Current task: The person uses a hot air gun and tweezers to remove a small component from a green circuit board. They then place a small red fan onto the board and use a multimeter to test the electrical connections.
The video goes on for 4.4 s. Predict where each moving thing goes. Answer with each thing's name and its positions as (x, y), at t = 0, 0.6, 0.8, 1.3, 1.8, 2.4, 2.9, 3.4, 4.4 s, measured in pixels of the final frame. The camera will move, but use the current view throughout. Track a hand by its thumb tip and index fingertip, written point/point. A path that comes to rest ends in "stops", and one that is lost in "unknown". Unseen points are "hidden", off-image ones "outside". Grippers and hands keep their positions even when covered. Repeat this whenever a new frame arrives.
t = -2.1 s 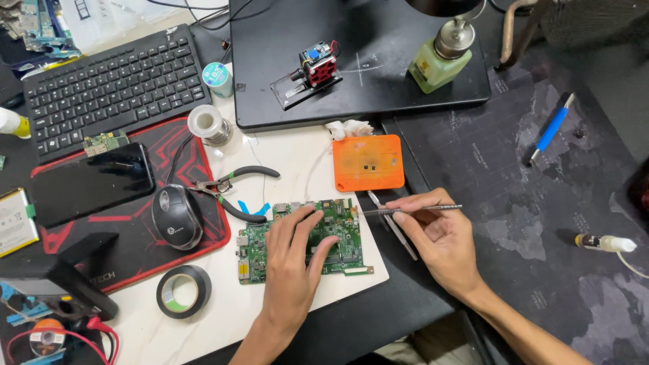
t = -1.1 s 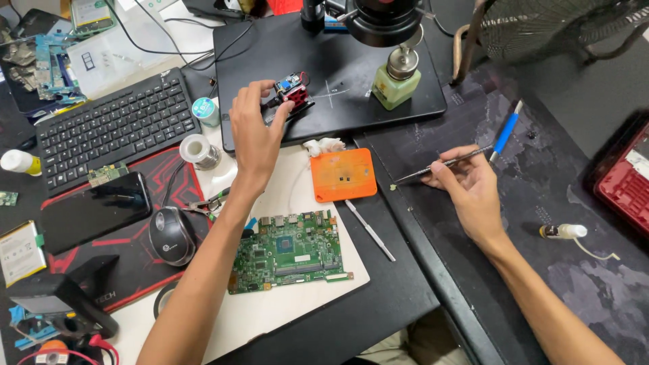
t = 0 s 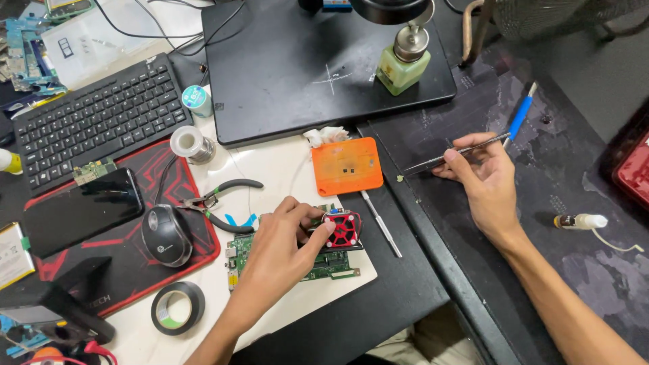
metal tweezers: (455, 153) (461, 154) (458, 156) (457, 158) (458, 157) (458, 156) (454, 158) (458, 157) (477, 173)
left hand: (330, 225)/(319, 220) (331, 245)/(308, 217) (338, 263)/(311, 223) (327, 258)/(314, 225) (322, 256)/(314, 224) (322, 254)/(311, 223) (322, 257)/(310, 225) (324, 257)/(312, 227) (318, 255)/(315, 227)
right hand: (451, 154)/(457, 143) (455, 156)/(461, 144) (456, 156)/(461, 144) (452, 161)/(453, 150) (456, 158)/(454, 151) (459, 154)/(456, 149) (457, 155)/(452, 153) (465, 154)/(457, 151) (479, 142)/(455, 168)

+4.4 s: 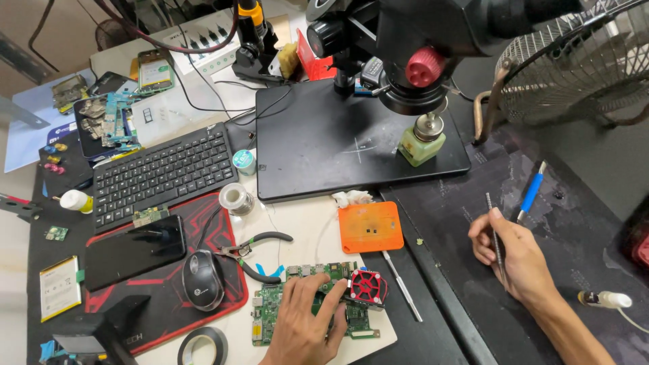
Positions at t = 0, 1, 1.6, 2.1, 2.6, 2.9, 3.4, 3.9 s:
metal tweezers: (497, 241) (497, 242) (457, 236) (454, 256) stops
small red fan module: (365, 285) (361, 280) (360, 280) (345, 271) (339, 267) (339, 267) (345, 272) (349, 274)
left hand: (341, 309)/(341, 281) (336, 306)/(337, 288) (339, 306)/(337, 288) (317, 294)/(320, 286) (315, 287)/(314, 282) (316, 287)/(316, 283) (320, 293)/(321, 286) (322, 295)/(324, 288)
right hand: (497, 212)/(475, 234) (493, 211)/(472, 233) (445, 245)/(447, 216) (386, 320)/(380, 286) (361, 355)/(359, 291) (360, 354)/(361, 290) (359, 357)/(357, 291) (385, 324)/(380, 295)

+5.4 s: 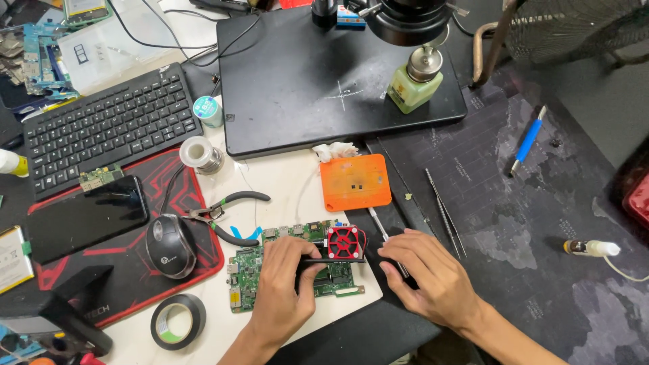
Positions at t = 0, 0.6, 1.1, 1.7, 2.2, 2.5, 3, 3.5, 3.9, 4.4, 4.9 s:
small red fan module: (343, 243) (343, 242) (344, 241) (344, 241) (344, 241) (344, 241) (344, 241) (345, 241) (345, 241) (345, 241) (362, 259)
left hand: (315, 265)/(312, 257) (316, 263)/(313, 256) (319, 264)/(315, 254) (319, 264)/(314, 255) (320, 265)/(314, 255) (321, 267)/(315, 254) (323, 266)/(316, 254) (322, 266)/(316, 255) (323, 266)/(316, 253) (324, 267)/(317, 255) (321, 279)/(335, 267)
right hand: (385, 265)/(386, 252) (384, 265)/(386, 252) (384, 266)/(385, 252) (383, 266)/(385, 251) (383, 266)/(385, 252) (383, 266)/(385, 252) (383, 267)/(385, 253) (382, 267)/(384, 253) (382, 267)/(384, 253) (383, 268)/(384, 253) (374, 282)/(371, 239)

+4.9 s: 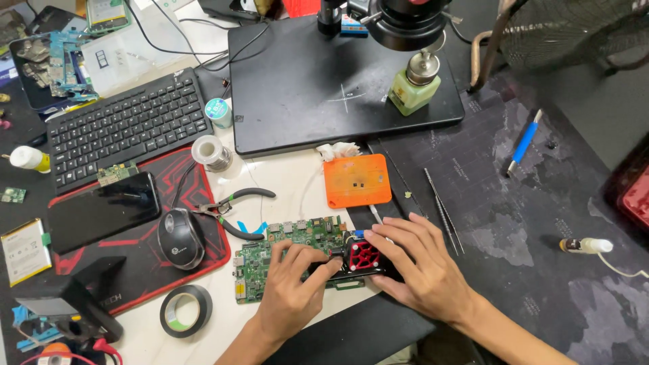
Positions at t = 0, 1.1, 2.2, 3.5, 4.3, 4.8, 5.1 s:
small red fan module: (362, 254) (366, 264) (314, 169) (295, 103) stops
left hand: (322, 274)/(336, 262) (343, 267)/(334, 253) (310, 177)/(313, 150) (315, 144)/(290, 96) (316, 286)/(305, 239) (59, 338)/(14, 328) outside
right hand: (374, 278)/(371, 235) (382, 277)/(385, 260) (355, 261)/(356, 220) (346, 311)/(341, 239) (350, 277)/(355, 264) (199, 355)/(188, 344) (56, 356)/(48, 285)

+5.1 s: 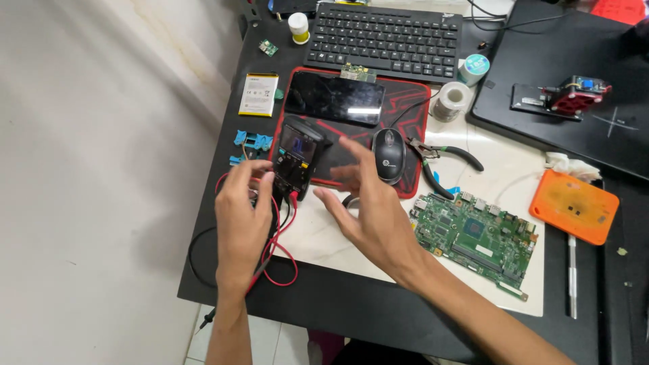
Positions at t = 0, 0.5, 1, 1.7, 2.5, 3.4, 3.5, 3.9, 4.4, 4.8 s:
black digital multimeter: (297, 159) (317, 154) (328, 156) (332, 159) (337, 166) stops
red multimeter probe: hidden hidden hidden (235, 275) (383, 324) (370, 285) (384, 292) (531, 267) outside (568, 203)
black multimeter probe: (210, 315) (210, 315) (210, 315) (210, 315) (210, 315) (210, 315) (210, 315) (371, 308) outside (585, 311)
left hand: (268, 171)/(265, 163) (284, 254)/(264, 241) (265, 257)/(253, 247) (250, 253)/(244, 245) (361, 290)/(367, 289) (353, 267)/(362, 260) (360, 259)/(372, 254) (472, 266)/(485, 245) (564, 205)/(561, 200) (535, 218)/(524, 199)
right hand: (320, 195)/(346, 142) (322, 152)/(325, 121) (336, 163)/(338, 120) (343, 170)/(338, 127) (428, 330)/(430, 303) (469, 294)/(473, 272) (426, 321)/(407, 301) (411, 346)/(412, 327) outside outside/(621, 287)

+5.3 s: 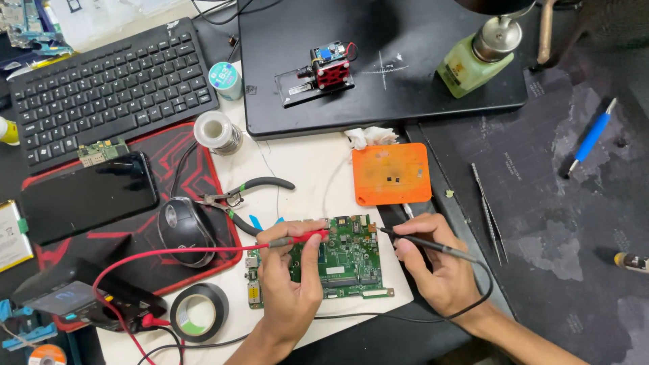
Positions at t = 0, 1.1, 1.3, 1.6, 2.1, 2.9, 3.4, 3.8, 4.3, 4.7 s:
red multimeter probe: (302, 237) (305, 237) (305, 237) (305, 238) (306, 238) (307, 237) (306, 237) (306, 238) (306, 240) (350, 255)
left hand: (313, 239)/(302, 232) (319, 237)/(305, 232) (319, 237)/(305, 232) (318, 238)/(305, 232) (319, 238)/(306, 232) (320, 238)/(306, 232) (319, 238)/(306, 232) (319, 238)/(306, 232) (321, 239)/(307, 233) (359, 258)/(347, 251)

